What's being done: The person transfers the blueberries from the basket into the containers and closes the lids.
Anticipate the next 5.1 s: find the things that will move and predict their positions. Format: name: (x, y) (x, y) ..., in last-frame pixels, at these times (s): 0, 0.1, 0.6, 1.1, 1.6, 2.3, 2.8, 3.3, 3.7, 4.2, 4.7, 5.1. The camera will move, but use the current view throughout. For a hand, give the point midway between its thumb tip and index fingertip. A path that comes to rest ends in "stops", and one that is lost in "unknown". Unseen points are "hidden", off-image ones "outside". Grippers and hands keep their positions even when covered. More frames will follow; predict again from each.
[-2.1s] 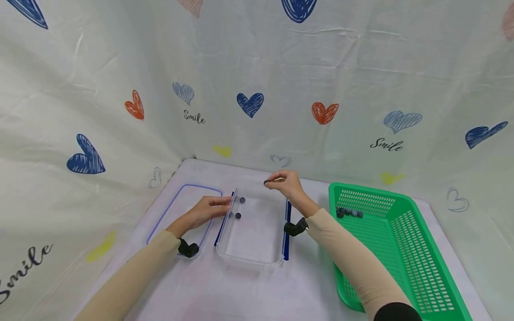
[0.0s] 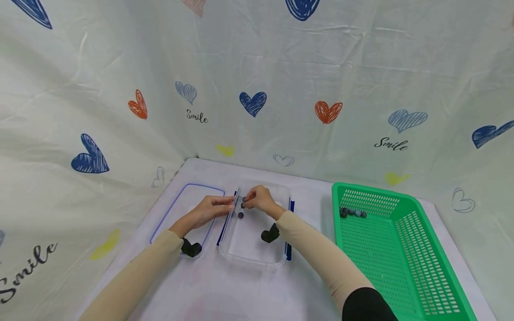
right hand: (242, 205) (242, 204) (245, 197) (256, 190) (275, 185) (303, 182) (323, 183) (345, 190) (355, 197) (362, 203) (365, 208) (366, 214)

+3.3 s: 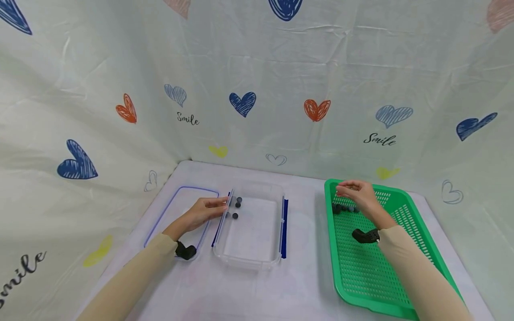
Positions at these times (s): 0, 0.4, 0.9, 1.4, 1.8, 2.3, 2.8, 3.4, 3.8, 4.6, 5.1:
dark blueberry: (356, 210) (356, 210) (356, 210) (356, 210) (356, 210) (356, 211) (356, 211) (359, 207) (359, 199) (353, 192) (347, 188)
right hand: (337, 187) (346, 193) (353, 199) (357, 204) (358, 209) (358, 212) (358, 212) (361, 207) (360, 200) (353, 193) (346, 188)

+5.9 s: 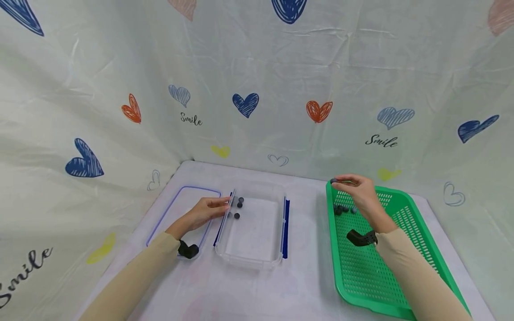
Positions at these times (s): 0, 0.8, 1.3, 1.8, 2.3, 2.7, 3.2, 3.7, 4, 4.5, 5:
dark blueberry: (333, 181) (315, 179) (300, 180) (287, 182) (275, 186) (268, 188) (262, 190) (258, 191) (254, 194) (250, 196) (246, 200)
right hand: (334, 182) (315, 180) (299, 182) (285, 183) (273, 188) (266, 190) (261, 192) (256, 193) (252, 196) (247, 198) (244, 201)

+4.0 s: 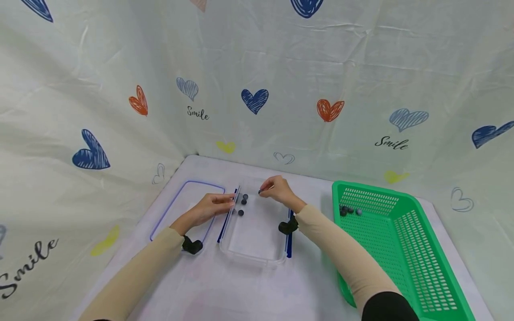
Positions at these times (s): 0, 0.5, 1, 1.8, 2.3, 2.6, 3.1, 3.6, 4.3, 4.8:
dark blueberry: (260, 192) (255, 193) (252, 198) (250, 203) stops
right hand: (258, 194) (252, 195) (249, 198) (248, 199) (251, 192) (257, 188) (277, 184) (295, 181) (327, 187) (344, 194)

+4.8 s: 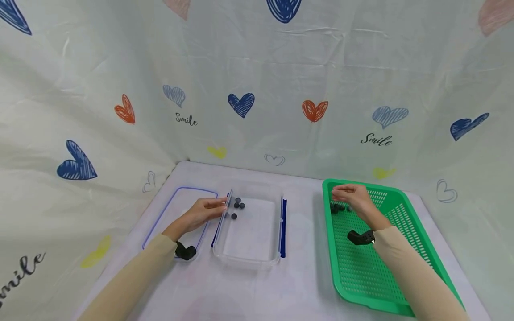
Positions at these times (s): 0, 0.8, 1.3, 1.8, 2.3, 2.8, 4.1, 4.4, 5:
dark blueberry: (335, 210) (335, 210) (335, 210) (336, 210) (338, 208) (340, 202) (331, 187) (322, 184) (298, 181)
right hand: (333, 191) (339, 208) (336, 211) (336, 210) (340, 206) (341, 200) (332, 184) (323, 181) (298, 178)

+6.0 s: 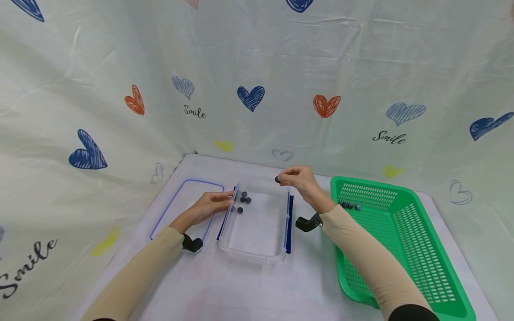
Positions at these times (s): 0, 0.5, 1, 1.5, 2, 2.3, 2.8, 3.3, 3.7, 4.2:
dark blueberry: (277, 179) (267, 183) (258, 191) (251, 193) (245, 197) (242, 200) (241, 204) stops
right hand: (277, 177) (266, 181) (256, 189) (249, 192) (243, 196) (241, 199) (240, 201) (243, 197) (250, 189) (263, 183)

